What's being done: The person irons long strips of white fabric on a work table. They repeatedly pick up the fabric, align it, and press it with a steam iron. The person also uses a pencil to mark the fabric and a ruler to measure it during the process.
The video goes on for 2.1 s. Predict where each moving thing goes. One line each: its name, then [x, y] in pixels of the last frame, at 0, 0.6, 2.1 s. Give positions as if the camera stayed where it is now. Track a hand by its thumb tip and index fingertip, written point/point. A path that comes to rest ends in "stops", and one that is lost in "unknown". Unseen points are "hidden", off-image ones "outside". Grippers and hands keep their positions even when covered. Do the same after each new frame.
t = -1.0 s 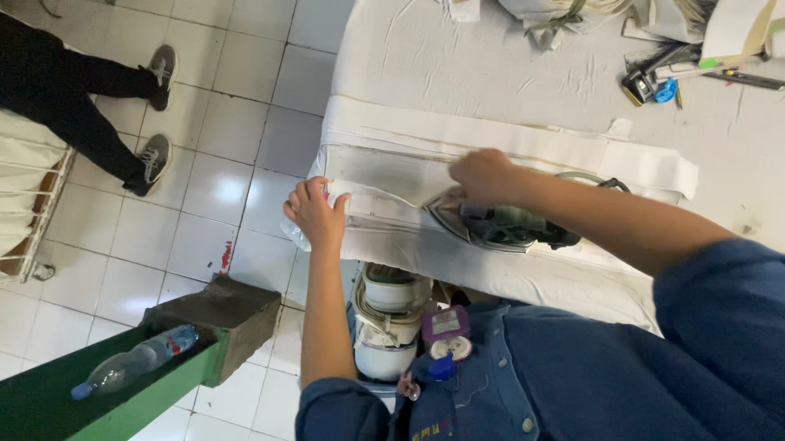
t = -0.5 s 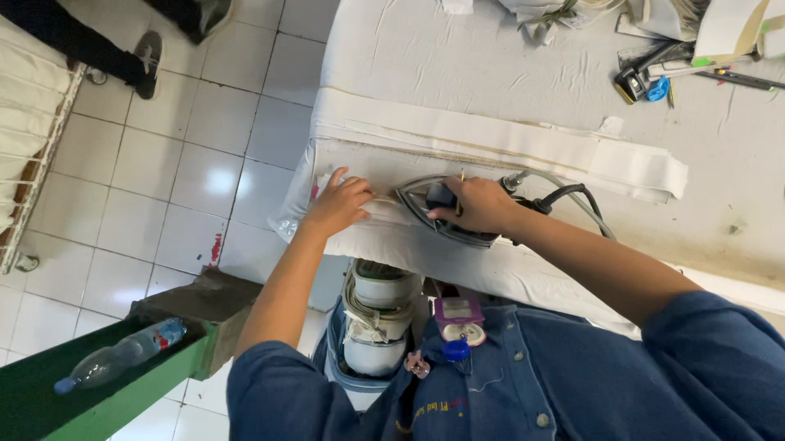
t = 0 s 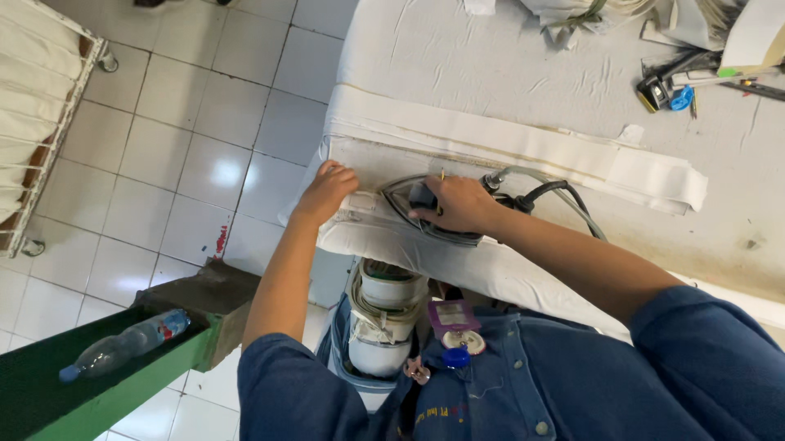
steam iron: [432, 208] [369, 201] [664, 272]
long white fabric strip: [365, 206] [324, 212] [524, 244]
left hand: [355, 198]/[356, 203] [305, 203]/[314, 199] [491, 251]/[485, 229]
right hand: [419, 222]/[431, 199] [344, 199]/[361, 183] [676, 227]/[659, 240]

